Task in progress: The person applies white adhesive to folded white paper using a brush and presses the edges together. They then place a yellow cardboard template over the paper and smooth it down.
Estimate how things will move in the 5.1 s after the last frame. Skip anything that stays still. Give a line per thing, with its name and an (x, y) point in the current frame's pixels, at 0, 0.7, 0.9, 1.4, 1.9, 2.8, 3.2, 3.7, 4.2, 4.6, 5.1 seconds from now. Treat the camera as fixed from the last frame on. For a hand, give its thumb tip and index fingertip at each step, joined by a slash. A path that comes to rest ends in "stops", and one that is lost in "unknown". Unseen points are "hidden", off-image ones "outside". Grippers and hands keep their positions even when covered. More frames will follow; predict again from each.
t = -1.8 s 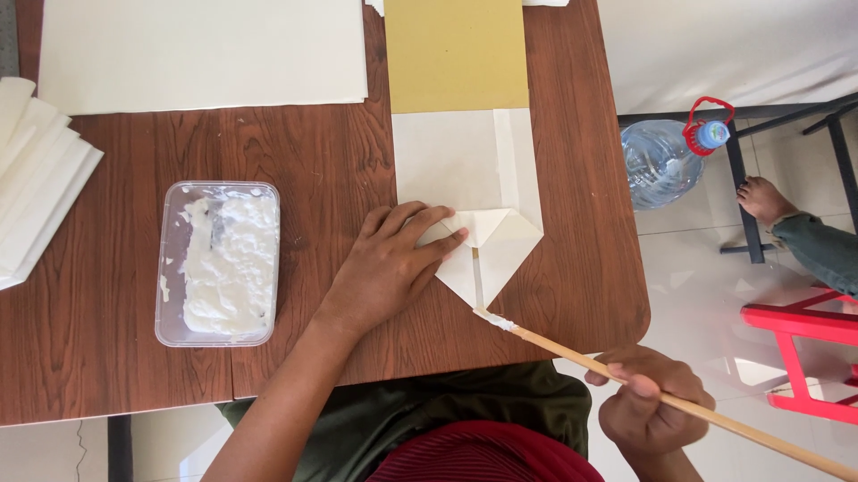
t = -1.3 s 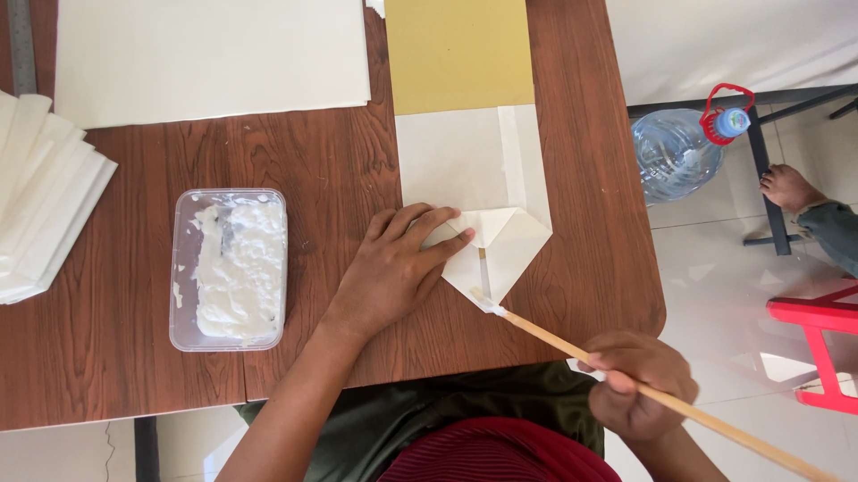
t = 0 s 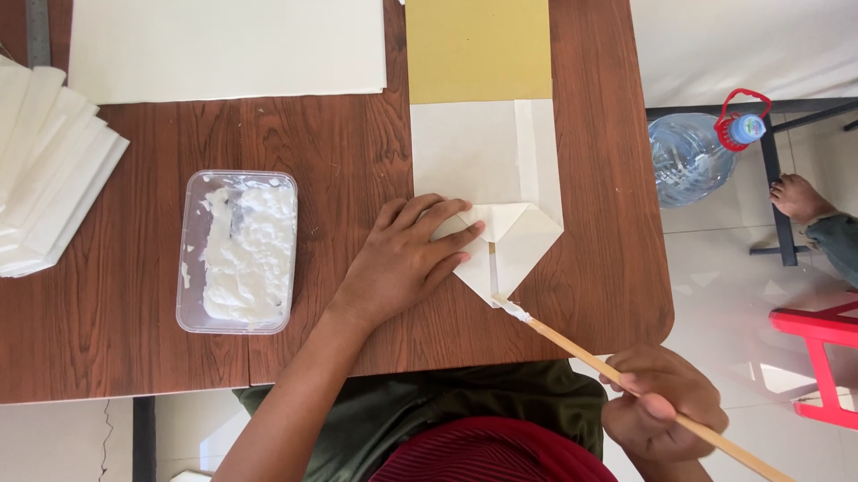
wooden glue brush: (641, 391) (641, 385) (674, 372) (563, 237) (183, 158) (208, 194) stops
folded white paper bag: (485, 187) (487, 186) (486, 187) (481, 200) (459, 236) (470, 266) (472, 266) stops
yellow cardboard template: (480, 80) (480, 80) (480, 80) (480, 80) (480, 80) (465, 166) (462, 168) (463, 169) (462, 161) stops
left hand: (464, 251)/(476, 229) (463, 249)/(477, 227) (463, 251)/(477, 228) (465, 293)/(472, 248) (479, 358)/(467, 261) (442, 344)/(455, 320) (438, 346)/(446, 346) (446, 357)/(450, 351) (450, 352)/(441, 350) (449, 344)/(439, 343) (448, 335)/(437, 341)
right hand: (657, 398)/(636, 377) (639, 387)/(623, 362) (690, 380)/(668, 361) (650, 265)/(605, 269) (142, 213)/(190, 206) (514, 358)/(512, 348) (511, 347)/(509, 349) (509, 346)/(511, 353) (512, 343)/(515, 344) (506, 339)/(513, 345) (504, 332)/(512, 338)

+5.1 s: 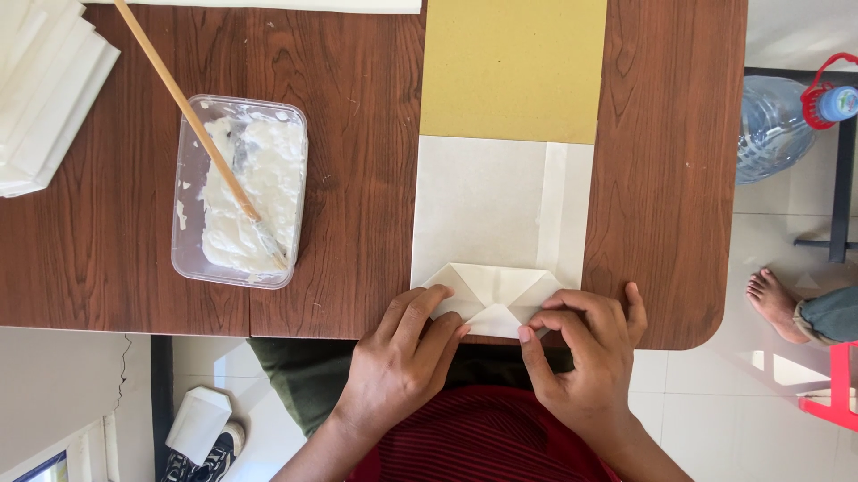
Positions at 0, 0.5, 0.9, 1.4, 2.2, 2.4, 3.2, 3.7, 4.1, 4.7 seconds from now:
left hand: (462, 320)/(449, 324) (463, 317)/(451, 322) (460, 314)/(446, 328) (498, 297)/(470, 297) (485, 282)/(475, 288) (487, 281)/(474, 290) (464, 306)/(484, 284) (446, 314)/(483, 283) (471, 308)/(479, 267) (478, 286)/(486, 263)
right hand: (524, 321)/(532, 328) (508, 311)/(524, 317) (505, 304)/(522, 309) (506, 304)/(521, 306) (505, 297)/(522, 303) (506, 295)/(523, 306) (493, 297)/(547, 287) (525, 329)/(544, 294) (498, 300)/(528, 261) (493, 287)/(510, 267)

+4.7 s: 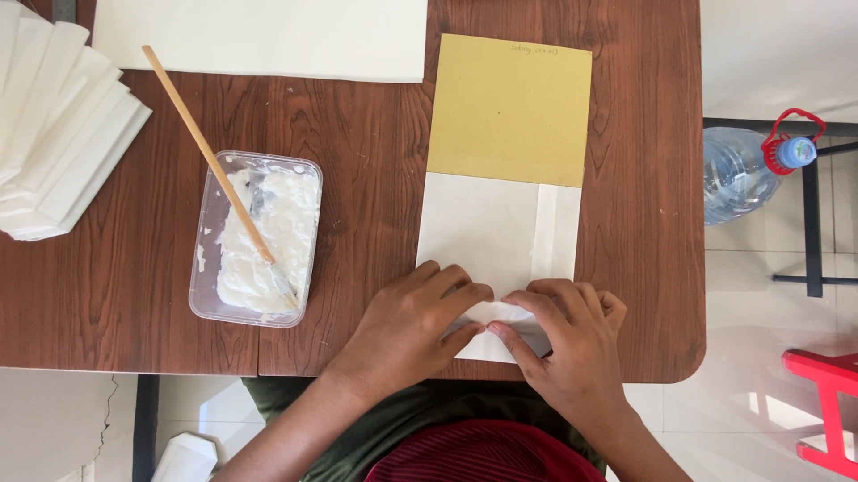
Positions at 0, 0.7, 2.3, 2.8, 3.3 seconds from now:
folded white paper bag: (497, 264) (496, 270) hidden hidden (716, 267)
yellow cardboard template: (505, 166) (505, 166) outside hidden (508, 286)
left hand: (480, 321)/(487, 299) (467, 377)/(472, 341) outside unknown
right hand: (493, 322)/(508, 303) (503, 378)/(505, 355) unknown

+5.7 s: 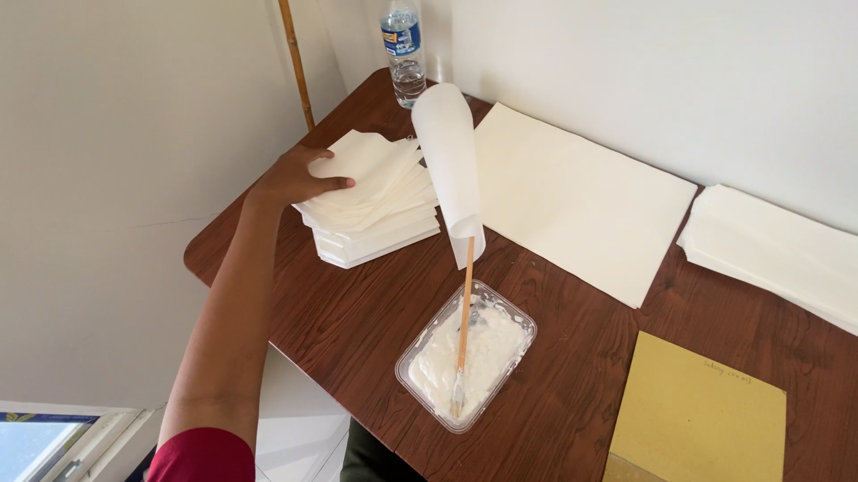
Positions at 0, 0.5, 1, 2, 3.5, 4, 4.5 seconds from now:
folded white paper bag: (355, 171) (353, 151) stops
yellow cardboard template: (690, 449) (690, 449) (690, 449) (690, 449) outside (613, 406) (564, 310)
white paper sheet: (449, 167) (449, 167) (451, 156) outside outside outside outside
left hand: (352, 182)/(330, 156) (441, 219)/(434, 149) (451, 160)/(456, 144) outside outside unknown

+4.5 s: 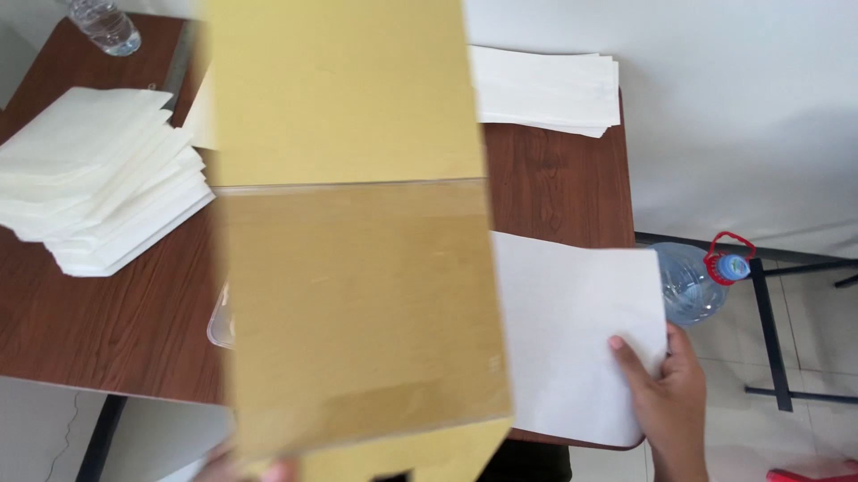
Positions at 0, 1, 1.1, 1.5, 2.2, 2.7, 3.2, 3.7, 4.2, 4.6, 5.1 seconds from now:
yellow cardboard template: (355, 201) (517, 248) (517, 248) (510, 247) (515, 260) (518, 264) (519, 263) (522, 263) (537, 253) stops
white paper sheet: (563, 337) (479, 345) stops
left hand: (313, 440)/(324, 409) (436, 350)/(428, 297) (437, 359)/(427, 299) (438, 367)/(419, 286) stops
right hand: (615, 340)/(640, 325) (591, 355)/(600, 334) (587, 362)/(595, 338) (544, 379)/(552, 347) (540, 397)/(556, 370) (539, 402)/(557, 374) (540, 404)/(561, 376) (543, 405)/(568, 378) (555, 406)/(574, 376) (556, 405)/(575, 376) (563, 405)/(575, 376)

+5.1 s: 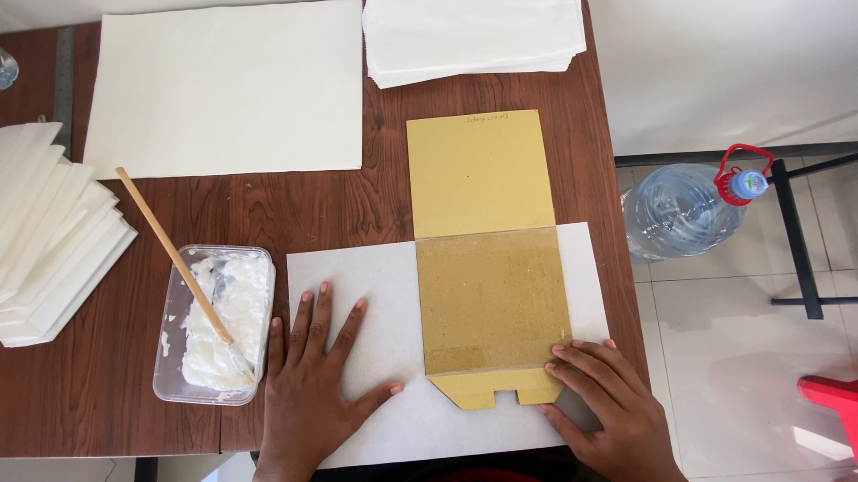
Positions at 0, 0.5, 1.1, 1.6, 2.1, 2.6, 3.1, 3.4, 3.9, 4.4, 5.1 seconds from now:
white paper sheet: (448, 347) (448, 347) (448, 347) (452, 341) (454, 355) (504, 345) (510, 338) stops
left hand: (402, 383)/(362, 298) (400, 382)/(361, 296) (403, 380)/(361, 297) (329, 475)/outside (424, 480)/(403, 477) (550, 479)/(523, 448) (467, 386)/(483, 304) (478, 401)/(496, 307) (479, 407)/(495, 305) (480, 408)/(498, 310) (509, 345)/(505, 277)
right hand: (541, 401)/(551, 369) (540, 401)/(550, 370) (539, 404)/(552, 367) (546, 398)/(552, 374) (546, 392)/(546, 375) (571, 402)/(558, 381) (581, 400)/(578, 362) (577, 394)/(579, 352) (569, 387)/(576, 355) (568, 387)/(574, 355) (583, 379)/(572, 367)

